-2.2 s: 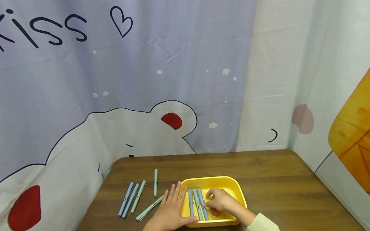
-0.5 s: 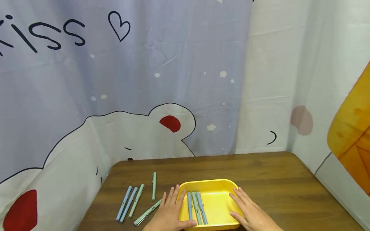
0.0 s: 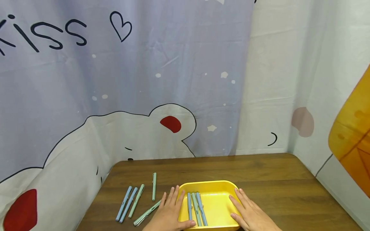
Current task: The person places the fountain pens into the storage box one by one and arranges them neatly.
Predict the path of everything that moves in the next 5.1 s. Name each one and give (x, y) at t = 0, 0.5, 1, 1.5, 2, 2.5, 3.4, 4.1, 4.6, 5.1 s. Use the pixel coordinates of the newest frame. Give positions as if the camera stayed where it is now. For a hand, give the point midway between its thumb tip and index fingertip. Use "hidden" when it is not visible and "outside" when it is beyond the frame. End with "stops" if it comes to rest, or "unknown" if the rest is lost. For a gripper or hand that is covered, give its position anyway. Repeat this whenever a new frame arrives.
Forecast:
green fountain pen: (148, 212) (148, 212) (148, 212) (152, 209) (152, 209) (157, 211) (156, 213) (153, 213) (151, 213) (153, 207)
left hand: (187, 202) (167, 197) (161, 205) (155, 209) (153, 211) (156, 211) (155, 210) (156, 207) (148, 212) (153, 203)

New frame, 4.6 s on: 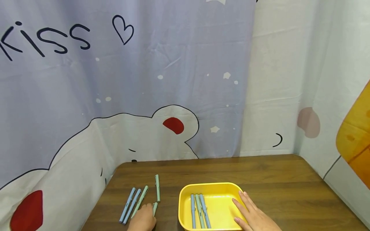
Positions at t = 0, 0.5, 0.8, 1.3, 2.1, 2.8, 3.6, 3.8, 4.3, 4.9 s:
green fountain pen: (153, 215) (155, 209) (162, 207) (173, 207) (194, 203) (212, 205) (224, 207) (226, 207) (231, 208) (232, 210)
left hand: (151, 213) (157, 205) (165, 199) (175, 195) (193, 186) (209, 190) (220, 195) (223, 196) (228, 198) (229, 200)

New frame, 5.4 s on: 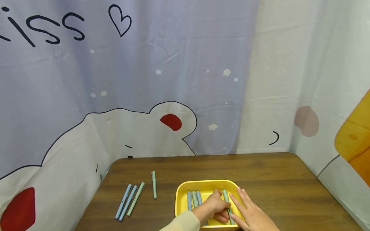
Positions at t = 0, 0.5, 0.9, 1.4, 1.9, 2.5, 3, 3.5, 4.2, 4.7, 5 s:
green fountain pen: (154, 185) (154, 185) (154, 185) (154, 185) (154, 185) (154, 185) (154, 185) (154, 185) (159, 184) (166, 184) (174, 187)
left hand: (225, 198) (224, 199) (215, 189) (187, 175) (155, 170) (150, 172) (152, 175) (152, 176) (159, 174) (165, 172) (173, 172)

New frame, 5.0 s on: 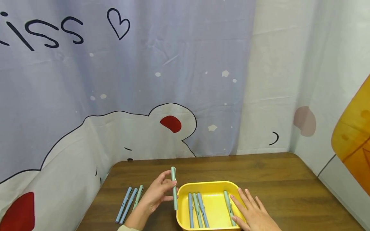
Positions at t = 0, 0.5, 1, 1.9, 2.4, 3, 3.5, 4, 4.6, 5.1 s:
green fountain pen: (175, 189) (189, 195) (199, 198) (218, 204) (221, 206) (223, 207) (225, 209) (221, 209) stops
left hand: (173, 174) (186, 179) (197, 183) (215, 189) (218, 193) (221, 195) (221, 202) (213, 203) (182, 184) (151, 183)

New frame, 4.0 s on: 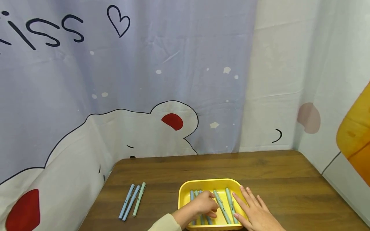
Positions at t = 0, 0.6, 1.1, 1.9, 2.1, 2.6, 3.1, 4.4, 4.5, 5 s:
green fountain pen: (139, 199) (139, 199) (139, 199) (139, 199) (138, 200) (140, 200) (140, 199) (164, 191) (166, 191) (178, 191)
left hand: (215, 200) (184, 182) (153, 180) (138, 191) (139, 192) (142, 193) (143, 191) (165, 183) (167, 183) (179, 184)

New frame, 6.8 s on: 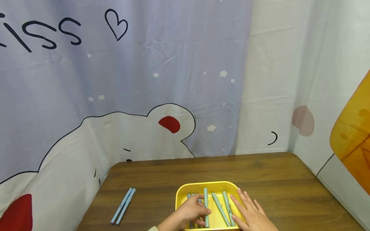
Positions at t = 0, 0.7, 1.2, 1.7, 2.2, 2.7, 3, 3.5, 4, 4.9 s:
green fountain pen: (206, 207) (210, 210) (214, 209) (218, 210) stops
left hand: (206, 204) (209, 206) (215, 206) (218, 206) (217, 206) (208, 197) (193, 189) (165, 185) (146, 187) (132, 192)

